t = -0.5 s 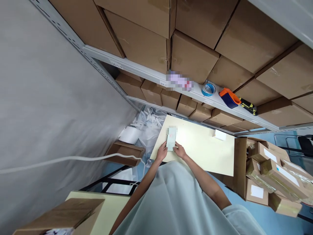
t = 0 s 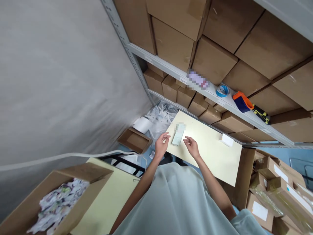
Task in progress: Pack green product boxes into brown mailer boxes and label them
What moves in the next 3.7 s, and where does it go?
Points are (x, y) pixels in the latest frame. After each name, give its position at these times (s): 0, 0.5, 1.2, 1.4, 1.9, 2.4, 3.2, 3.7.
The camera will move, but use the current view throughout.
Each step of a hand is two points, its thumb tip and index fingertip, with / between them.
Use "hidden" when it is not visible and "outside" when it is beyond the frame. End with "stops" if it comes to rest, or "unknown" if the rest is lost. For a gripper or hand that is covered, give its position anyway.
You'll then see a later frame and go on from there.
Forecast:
left hand: (167, 138)/(168, 134) (138, 194)/(139, 187) outside outside unknown
right hand: (184, 141)/(184, 138) (161, 169)/(160, 165) outside outside unknown

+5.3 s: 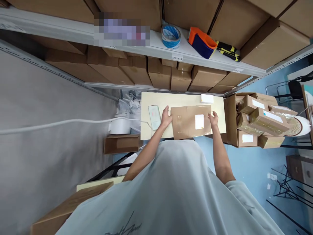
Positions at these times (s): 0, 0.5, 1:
green product box: (155, 117) (155, 117) (168, 109)
left hand: (172, 115)/(168, 106) (162, 125)/(150, 121) (171, 119)/(166, 117)

